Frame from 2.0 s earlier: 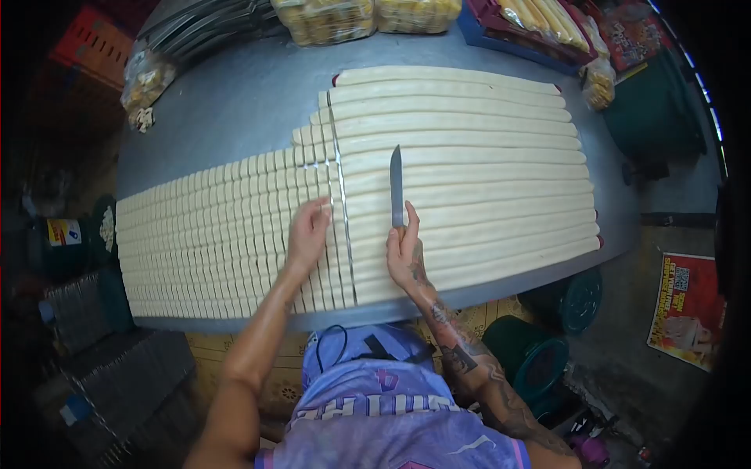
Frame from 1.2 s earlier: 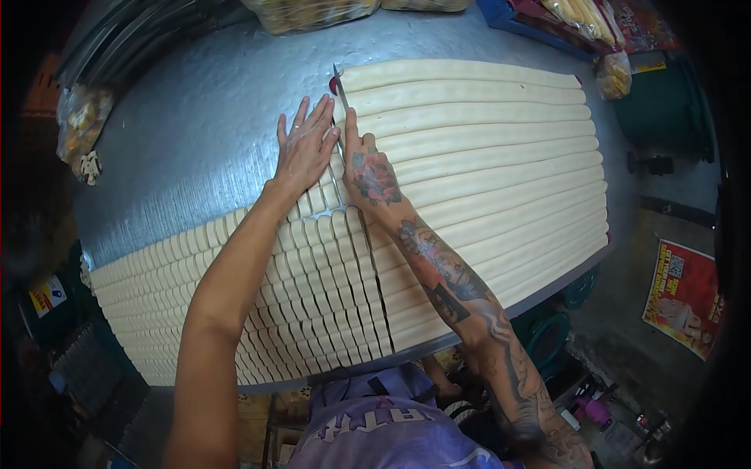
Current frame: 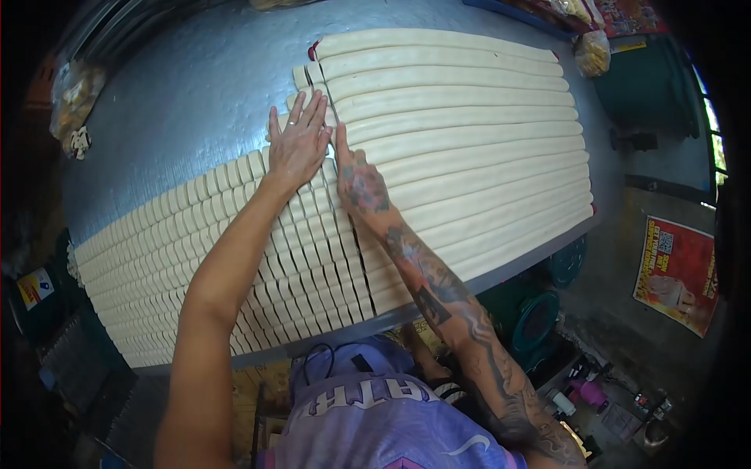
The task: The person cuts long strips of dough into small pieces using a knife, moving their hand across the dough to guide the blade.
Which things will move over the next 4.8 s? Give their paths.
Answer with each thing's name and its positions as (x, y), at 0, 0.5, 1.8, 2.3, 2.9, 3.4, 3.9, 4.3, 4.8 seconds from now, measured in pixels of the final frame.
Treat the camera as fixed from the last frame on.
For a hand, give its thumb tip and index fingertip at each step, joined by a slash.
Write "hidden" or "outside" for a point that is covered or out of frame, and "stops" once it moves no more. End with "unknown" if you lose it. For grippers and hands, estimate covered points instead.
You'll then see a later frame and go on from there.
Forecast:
knife with steel blade: (336, 116) (354, 176) (399, 342) (369, 126) (329, 40) (341, 84) (358, 144) (376, 208) (389, 264)
left hand: (326, 128)/(324, 97) (341, 175)/(339, 141) (376, 306)/(373, 282) (327, 130)/(316, 102) (323, 67)/(318, 43) (321, 69)/(317, 45) (338, 123)/(334, 90) (353, 175)/(346, 141) (377, 264)/(372, 234)
right hand: (344, 171)/(346, 124) (363, 231)/(363, 190) (411, 374)/(410, 354) (382, 190)/(387, 143) (332, 93)/(344, 49) (346, 137)/(350, 94) (363, 195)/(366, 152) (384, 260)/(388, 216) (393, 309)/(397, 277)

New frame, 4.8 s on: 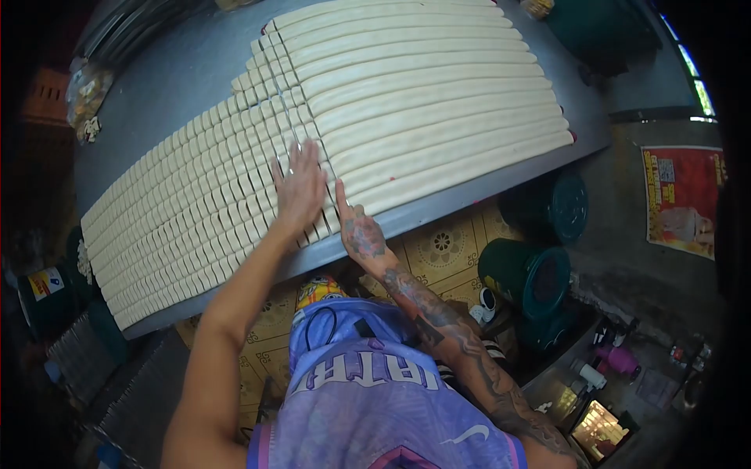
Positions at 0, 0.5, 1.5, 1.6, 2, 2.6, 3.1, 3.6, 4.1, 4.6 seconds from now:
knife with steel blade: (334, 174) (373, 258) (280, 12) (277, 8) (291, 38) (309, 76) (333, 135) (359, 199) (388, 227) (296, 14)
left hand: (321, 173)/(312, 143) (335, 206)/(324, 176) (279, 33)/(276, 18) (279, 33)/(277, 19) (278, 33)/(275, 19) (300, 84)/(293, 63) (322, 137)/(316, 111) (346, 202)/(339, 172) (348, 205)/(342, 177) (285, 30)/(277, 17)
right hand: (348, 226)/(344, 185) (392, 293)/(387, 257) (289, 42)/(288, 17) (284, 36)/(286, 12) (301, 72)/(301, 40) (321, 121)/(319, 83) (346, 188)/(344, 144) (369, 247)/(367, 205) (401, 280)/(397, 239) (308, 52)/(307, 24)

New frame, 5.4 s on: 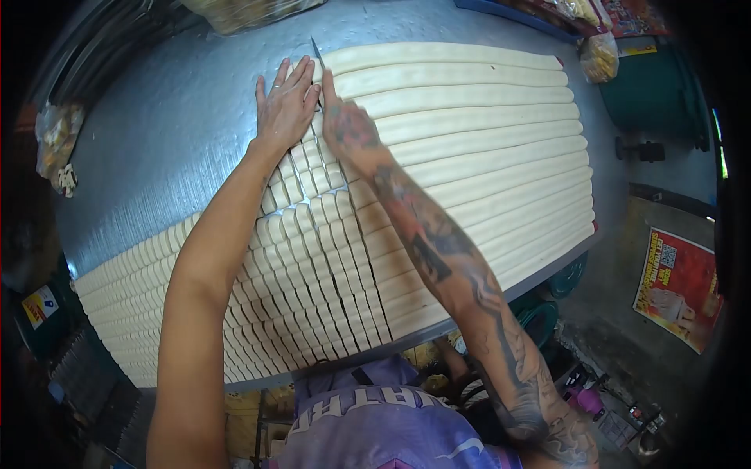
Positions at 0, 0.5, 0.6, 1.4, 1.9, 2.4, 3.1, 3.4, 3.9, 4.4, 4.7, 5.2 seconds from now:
knife with steel blade: (320, 61) (353, 158) (361, 185) (396, 309) (413, 367) (378, 141) (330, 40) (345, 88) (377, 180) (400, 271) (407, 304) (420, 355)
left hand: (313, 87)/(311, 60) (338, 152)/(333, 117) (339, 160)/(331, 125) (379, 288)/(374, 260) (392, 330)/(388, 309) (338, 160)/(323, 125) (327, 82)/(327, 57) (326, 82)/(325, 57) (353, 153)/(348, 119) (375, 232)/(367, 199) (391, 287)/(387, 260) (401, 327)/(399, 305)
right hand: (328, 119)/(335, 74) (363, 215)/(366, 170) (372, 239)/(372, 196) (397, 345)/(402, 316) (420, 394)/(424, 374) (389, 205)/(395, 159) (331, 94)/(341, 49) (353, 144)/(358, 100) (381, 237)/(387, 194) (404, 313)/(409, 280) (410, 339)/(412, 312) (426, 387)/(431, 364)

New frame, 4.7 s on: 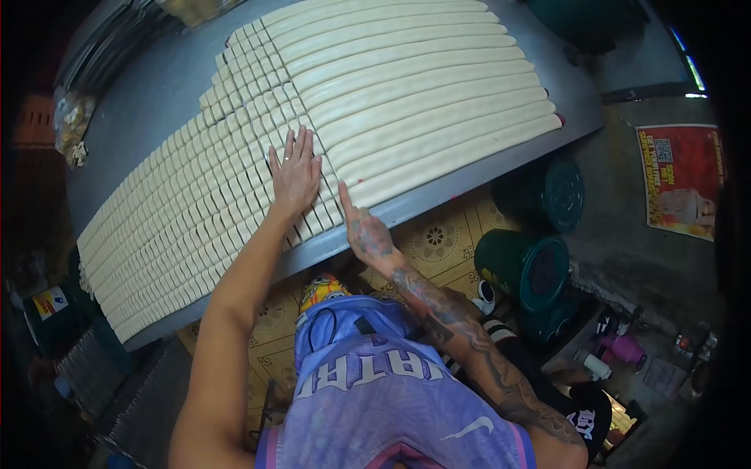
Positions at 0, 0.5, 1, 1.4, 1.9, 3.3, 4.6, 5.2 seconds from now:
knife with steel blade: (337, 176) (370, 243) (303, 42) (265, 7) (261, 5) (339, 151) (279, 5) outside
left hand: (317, 158)/(306, 131) (340, 207)/(328, 177) (272, 70)/(263, 56) (264, 31)/(258, 18) (264, 31)/(263, 17) (329, 155)/(319, 129) (272, 26)/(262, 15) (273, 27)/(271, 14)
right hand: (354, 223)/(344, 184) (390, 292)/(385, 253) (319, 79)/(315, 50) (276, 38)/(275, 11) (269, 34)/(271, 9) (354, 200)/(349, 158) (294, 39)/(288, 14) (272, 23)/(277, 0)

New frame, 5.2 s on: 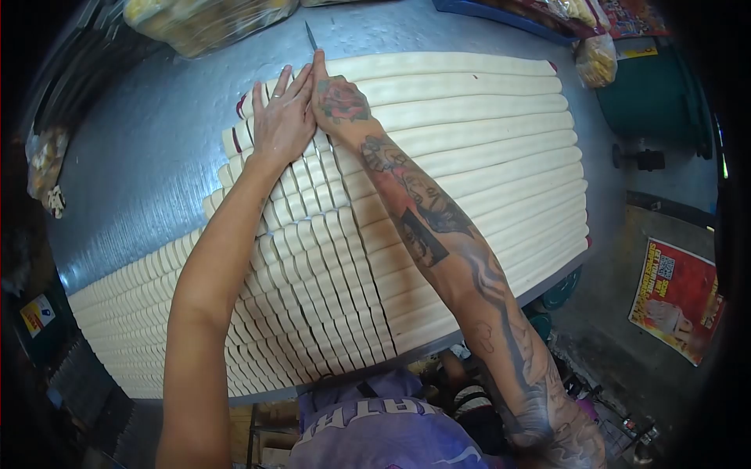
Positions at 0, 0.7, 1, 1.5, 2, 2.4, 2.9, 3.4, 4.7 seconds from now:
knife with steel blade: (313, 42) (362, 192) (378, 246) (401, 324) (418, 383) (420, 267) (343, 66) (329, 41) (406, 298)
left hand: (314, 99)/(313, 71) (344, 177)/(337, 142) (365, 241)/(358, 207) (388, 311)/(381, 285) (396, 345)/(393, 327) (368, 272)/(357, 240) (328, 96)/(319, 66) (326, 95)/(327, 67) (396, 300)/(392, 270)
right hand: (315, 95)/(327, 51) (373, 254)/(374, 208) (384, 295)/(389, 258) (404, 357)/(409, 331) (444, 410)/(423, 388) (426, 321)/(437, 281) (359, 129)/(353, 85) (328, 94)/(339, 52) (407, 337)/(416, 308)

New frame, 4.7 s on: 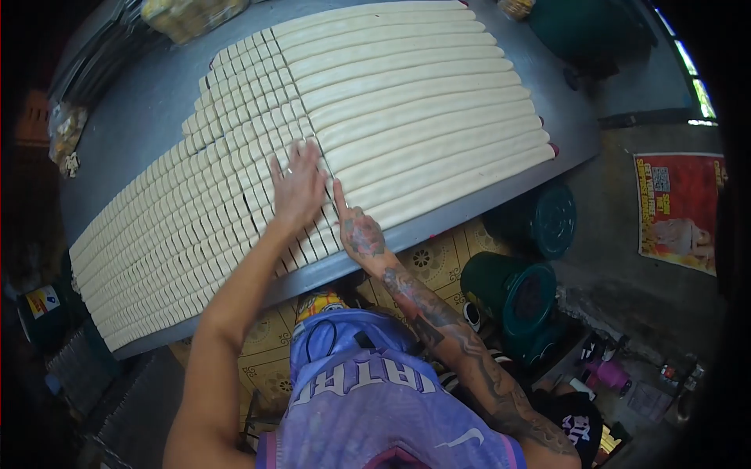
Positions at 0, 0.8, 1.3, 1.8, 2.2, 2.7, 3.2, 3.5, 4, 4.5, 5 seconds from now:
knife with steel blade: (332, 174) (378, 261) (292, 42) (276, 16) (281, 30) (307, 85) (343, 167) (355, 197) (384, 269) (335, 87) (290, 16)
left hand: (321, 172)/(313, 144) (342, 229)/(329, 200) (273, 55)/(263, 41) (277, 42)/(274, 25) (275, 42)/(273, 27) (293, 81)/(288, 60) (315, 128)/(308, 102) (345, 198)/(338, 168) (357, 232)/(347, 204) (298, 112)/(290, 93) (284, 36)/(276, 23)
right hand: (345, 223)/(343, 182) (398, 318)/(394, 275) (307, 81)/(302, 50) (283, 49)/(286, 20) (289, 61)/(288, 31) (319, 129)/(316, 90) (359, 218)/(354, 175) (368, 245)/(365, 206) (402, 318)/(401, 284) (350, 129)/(351, 95) (302, 51)/(298, 26)

